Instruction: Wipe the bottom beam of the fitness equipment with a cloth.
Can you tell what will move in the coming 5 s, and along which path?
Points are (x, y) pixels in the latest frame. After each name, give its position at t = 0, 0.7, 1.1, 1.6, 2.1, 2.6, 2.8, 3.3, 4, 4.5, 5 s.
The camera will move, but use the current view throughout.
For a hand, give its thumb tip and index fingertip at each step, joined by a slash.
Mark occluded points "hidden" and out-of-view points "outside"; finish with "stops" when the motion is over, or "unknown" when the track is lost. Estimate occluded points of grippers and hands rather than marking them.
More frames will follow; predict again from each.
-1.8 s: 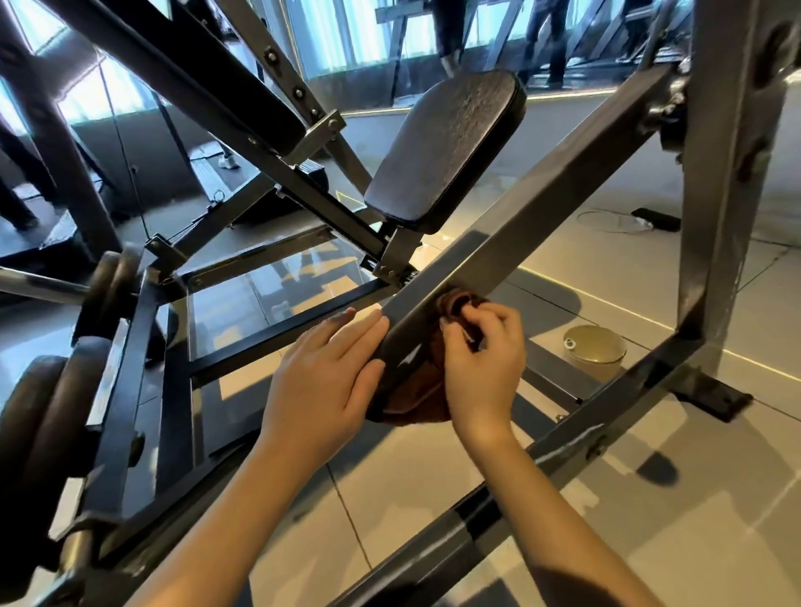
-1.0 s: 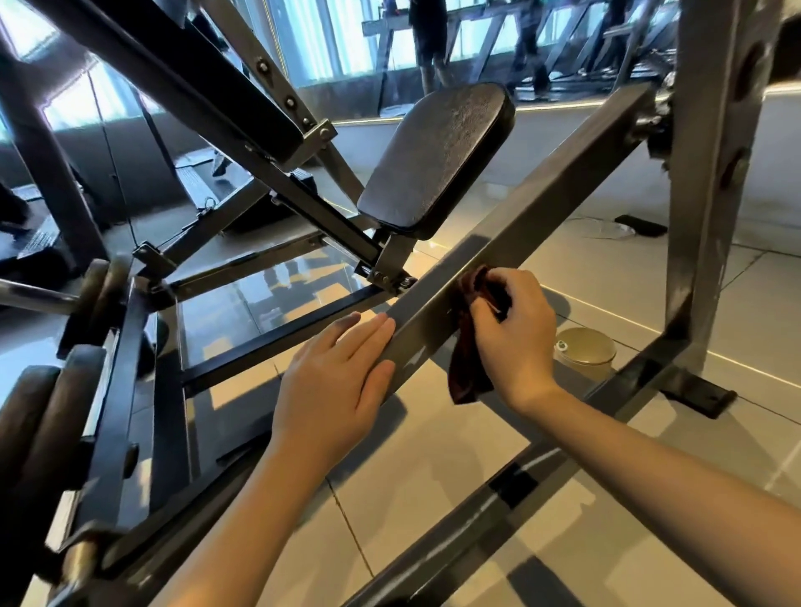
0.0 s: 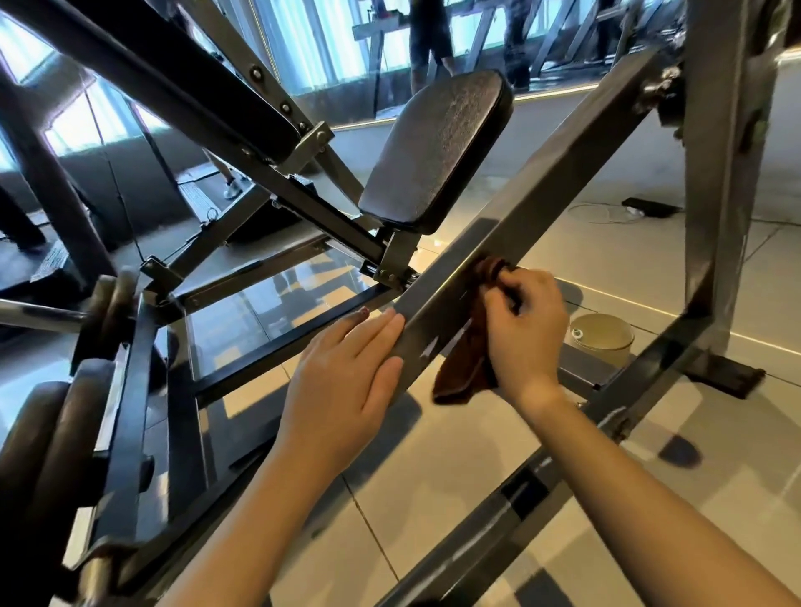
dark brown cloth: (469, 340) (457, 341) (452, 349) (467, 336) (475, 308) (435, 356) (389, 427) (391, 418) (354, 467) (401, 408) (450, 341)
left hand: (392, 353)/(398, 315) (391, 351)/(397, 317) (393, 349)/(399, 317) (391, 350)/(399, 316) (378, 376)/(362, 306) (378, 384)/(357, 309) (360, 378)/(343, 305) (336, 428)/(321, 358) (328, 444)/(315, 369) (359, 399)/(343, 324) (373, 396)/(344, 321)
right hand: (488, 286)/(487, 280) (482, 269)/(488, 269) (473, 291)/(472, 284) (482, 280)/(483, 271) (473, 312)/(472, 299) (434, 367)/(430, 358) (410, 390)/(405, 378) (402, 399)/(401, 391) (372, 433)/(365, 427) (424, 376)/(421, 363) (447, 350)/(447, 336)

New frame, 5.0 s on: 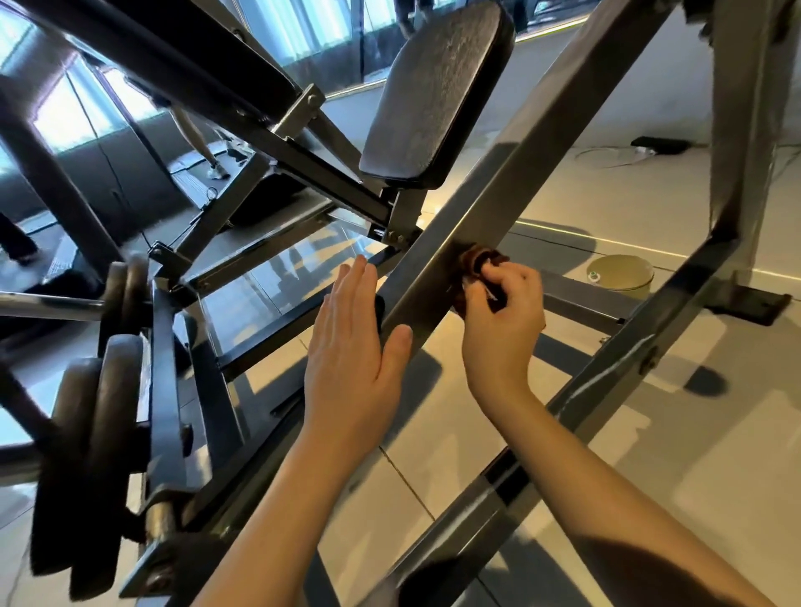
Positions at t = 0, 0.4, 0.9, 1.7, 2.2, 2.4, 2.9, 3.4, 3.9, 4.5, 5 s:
dark brown cloth: (473, 273) (484, 262) (465, 275) (557, 409) (549, 435) (565, 405) (567, 411) (576, 409) (583, 383) (583, 409) (629, 384)
left hand: (405, 323)/(367, 257) (408, 319)/(366, 255) (404, 323)/(363, 258) (529, 455)/(514, 405) (536, 467)/(529, 428) (533, 483)/(522, 424) (527, 479)/(514, 423) (534, 484)/(522, 426) (534, 472)/(517, 424) (542, 470)/(520, 418) (540, 467)/(522, 416)
right hand: (471, 283)/(470, 268) (484, 270)/(483, 257) (463, 285)/(462, 273) (555, 359)/(550, 356) (528, 405)/(523, 389) (541, 372)/(547, 360) (555, 411)/(555, 403) (558, 394)/(555, 399) (566, 348)/(566, 360) (574, 382)/(560, 376) (623, 360)/(602, 353)

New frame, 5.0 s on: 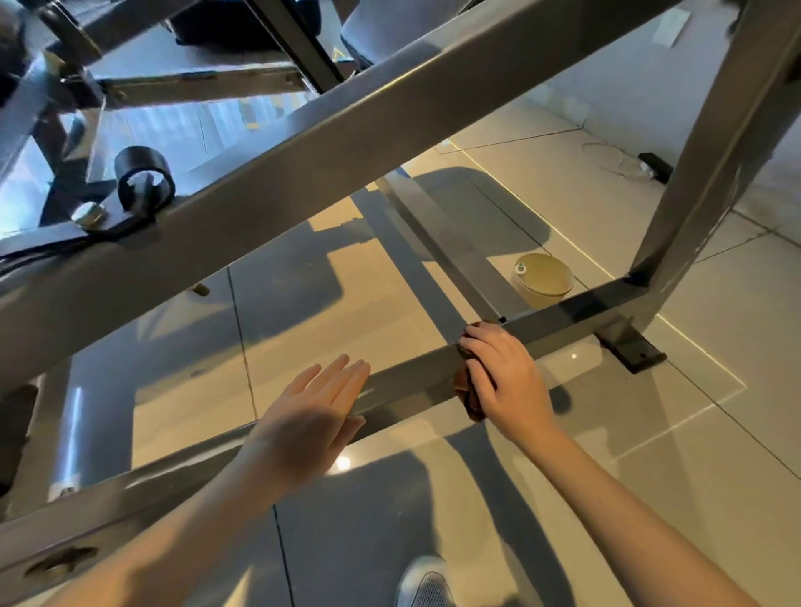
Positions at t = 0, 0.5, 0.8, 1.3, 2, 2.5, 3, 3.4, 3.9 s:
dark brown cloth: (468, 379) (457, 370) (412, 387) (388, 389) (303, 421) (291, 434) (239, 446) (196, 451) (122, 472)
left hand: (348, 420)/(357, 370) (355, 410)/(353, 374) (350, 420)/(346, 386) (233, 467)/(248, 391) (210, 475)/(218, 415) (213, 474)/(214, 410) (172, 479)/(168, 414) (97, 499)/(102, 460) (55, 531)/(37, 481)
right hand: (473, 357)/(463, 342) (465, 337)/(460, 328) (399, 368)/(405, 352) (385, 370)/(387, 351) (285, 375)/(292, 373) (283, 411)/(289, 397) (228, 433)/(234, 421) (193, 465)/(197, 439) (120, 501)/(122, 479)

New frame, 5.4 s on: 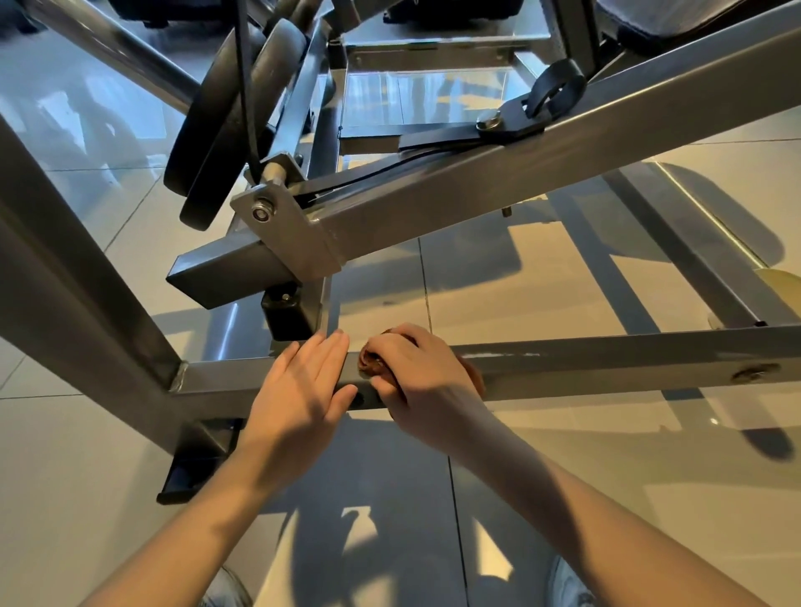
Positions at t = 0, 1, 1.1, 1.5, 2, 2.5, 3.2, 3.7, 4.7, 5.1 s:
dark brown cloth: (378, 360) (449, 350) (491, 355) (496, 362) (586, 354) (577, 349) (447, 350) (510, 361) (479, 345) (495, 357)
left hand: (353, 378)/(340, 326) (399, 369)/(382, 341) (401, 369)/(382, 343) (437, 373)/(423, 336) (427, 387)/(425, 337) (430, 384)/(428, 334) (421, 379)/(415, 338) (405, 391)/(405, 343) (401, 398)/(404, 347) (400, 404)/(403, 347)
right hand: (380, 369)/(374, 353) (449, 365)/(439, 364) (492, 360)/(482, 356) (495, 349)/(489, 347) (592, 324)/(584, 331) (587, 328)/(580, 320) (443, 357)/(443, 343) (425, 320)/(425, 315) (470, 321)/(471, 317) (498, 333)/(496, 326)

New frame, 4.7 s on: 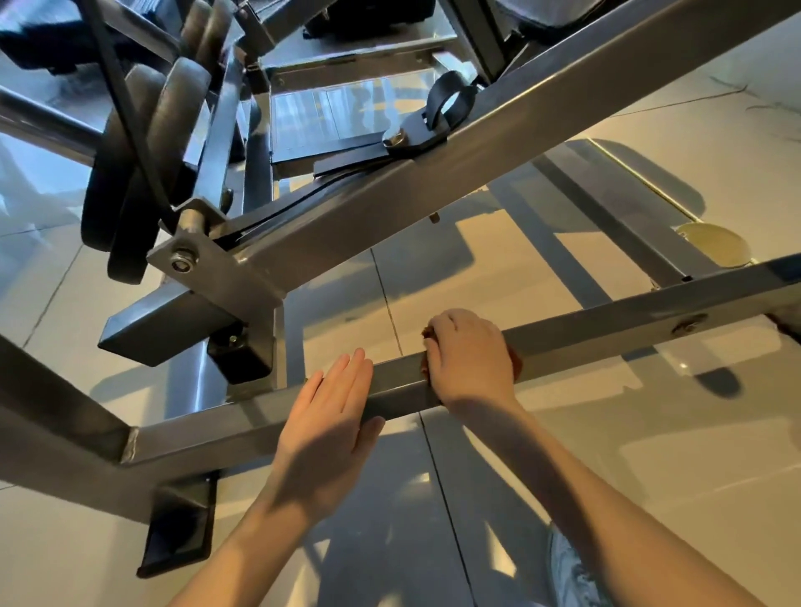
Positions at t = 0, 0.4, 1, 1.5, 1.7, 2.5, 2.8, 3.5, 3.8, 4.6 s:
dark brown cloth: (438, 350) (455, 359) (479, 353) (470, 369) (460, 359) (538, 351) (594, 332) (713, 297) (687, 312) (557, 336)
left hand: (371, 419)/(365, 366) (371, 425)/(365, 367) (368, 428)/(362, 366) (368, 427)/(364, 366) (370, 429)/(366, 366) (495, 378)/(462, 357) (556, 366)/(536, 324) (604, 370)/(598, 314) (597, 382)/(604, 320) (524, 389)/(521, 330)
right hand: (424, 329)/(426, 324) (453, 336)/(452, 329) (395, 323)/(396, 323) (400, 377)/(396, 367) (466, 365)/(455, 334) (540, 345)/(524, 331) (602, 313)/(592, 302) (723, 283)/(712, 267) (694, 307)/(677, 285) (556, 349)/(550, 319)

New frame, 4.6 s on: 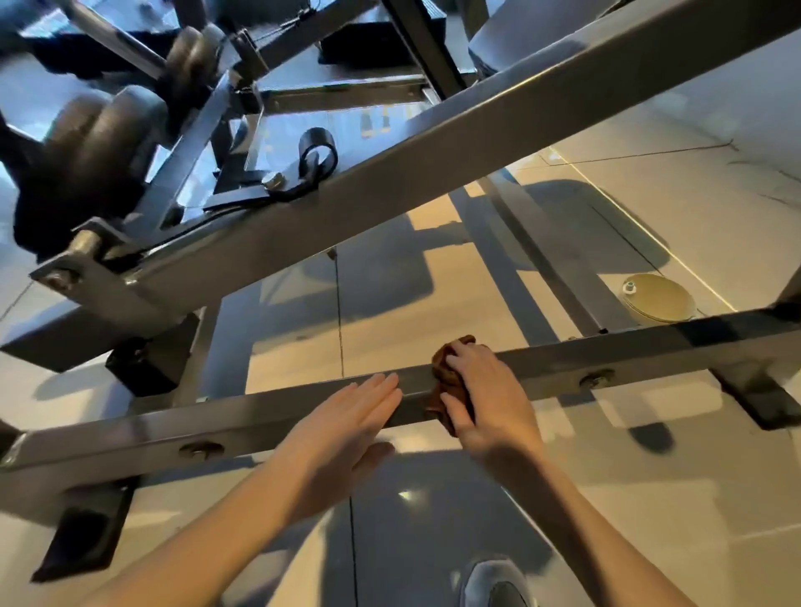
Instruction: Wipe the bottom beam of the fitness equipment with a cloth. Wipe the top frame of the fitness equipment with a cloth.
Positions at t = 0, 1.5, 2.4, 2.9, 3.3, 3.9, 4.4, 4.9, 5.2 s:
dark brown cloth: (449, 378) (141, 425) outside hidden hidden hidden hidden hidden hidden
left hand: (397, 430)/(407, 370) (78, 477)/(69, 417) unknown
right hand: (444, 391)/(447, 360) (153, 473)/(130, 436) outside unknown

